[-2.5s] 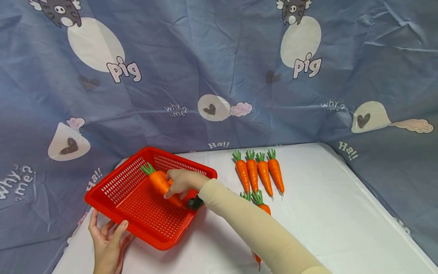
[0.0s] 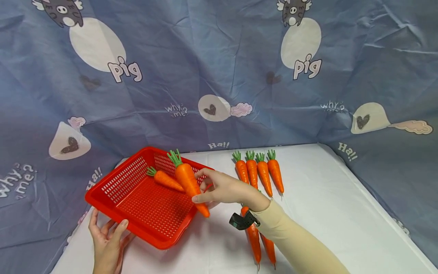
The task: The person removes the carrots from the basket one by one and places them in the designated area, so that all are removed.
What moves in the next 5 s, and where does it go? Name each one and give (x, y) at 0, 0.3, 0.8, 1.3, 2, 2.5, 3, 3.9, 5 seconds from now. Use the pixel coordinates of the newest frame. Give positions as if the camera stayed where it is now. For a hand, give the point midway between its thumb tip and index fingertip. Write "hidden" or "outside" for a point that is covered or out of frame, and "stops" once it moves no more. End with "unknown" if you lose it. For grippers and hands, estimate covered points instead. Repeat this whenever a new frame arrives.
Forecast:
orange carrot with green top: (190, 186) (196, 187) (207, 192) (221, 192) (240, 195) (252, 200) (263, 207) (278, 219) (284, 229)
right hand: (188, 190) (195, 191) (204, 195) (218, 194) (237, 197) (249, 200) (261, 206) (275, 218) (281, 227)

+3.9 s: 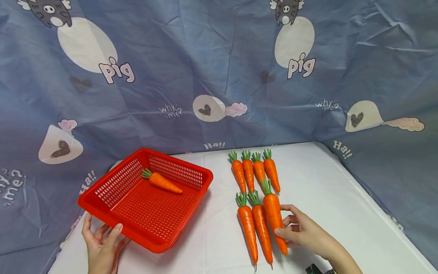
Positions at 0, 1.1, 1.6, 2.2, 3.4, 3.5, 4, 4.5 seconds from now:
orange carrot with green top: (274, 219) (281, 228) (280, 230) (278, 230) (275, 227) stops
right hand: (272, 218) (278, 227) (276, 229) (274, 229) (274, 221) (274, 220) (271, 207) (252, 194)

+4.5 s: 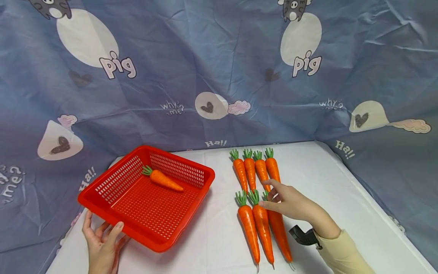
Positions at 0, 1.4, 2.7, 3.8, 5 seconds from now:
right hand: (255, 194) (192, 172) (164, 176) (164, 182) (172, 189)

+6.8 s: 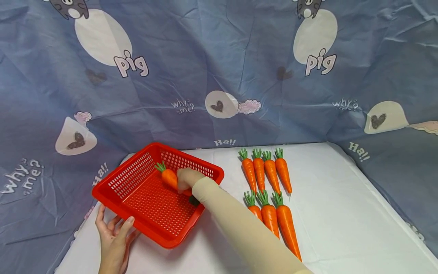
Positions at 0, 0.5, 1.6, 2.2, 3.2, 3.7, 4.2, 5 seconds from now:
orange carrot with green top: (174, 182) (175, 176) (179, 169) (184, 168) (196, 168) (200, 168) (211, 169) (234, 173)
right hand: (177, 188) (175, 183) (179, 176) (183, 175) (194, 174) (199, 175) (208, 175) (231, 179)

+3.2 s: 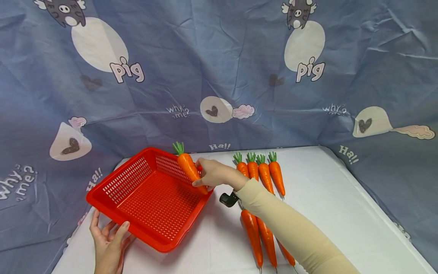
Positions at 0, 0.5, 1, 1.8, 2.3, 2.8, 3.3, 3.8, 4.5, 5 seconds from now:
orange carrot with green top: (192, 171) (196, 172) (206, 172) (228, 176) (241, 181) (257, 188) (275, 197) (290, 212) (302, 228) (304, 236)
right hand: (189, 177) (194, 178) (204, 179) (226, 182) (239, 187) (254, 195) (272, 203) (287, 217) (299, 232) (300, 243)

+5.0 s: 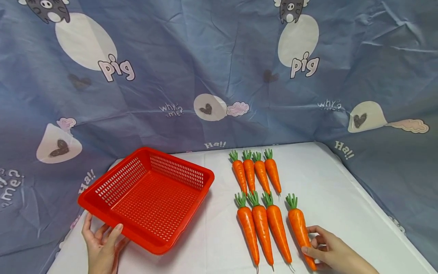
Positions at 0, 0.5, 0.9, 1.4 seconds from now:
orange carrot with green top: (300, 234) (295, 233) (292, 230) (293, 228)
right hand: (297, 240) (292, 239) (289, 235) (290, 231)

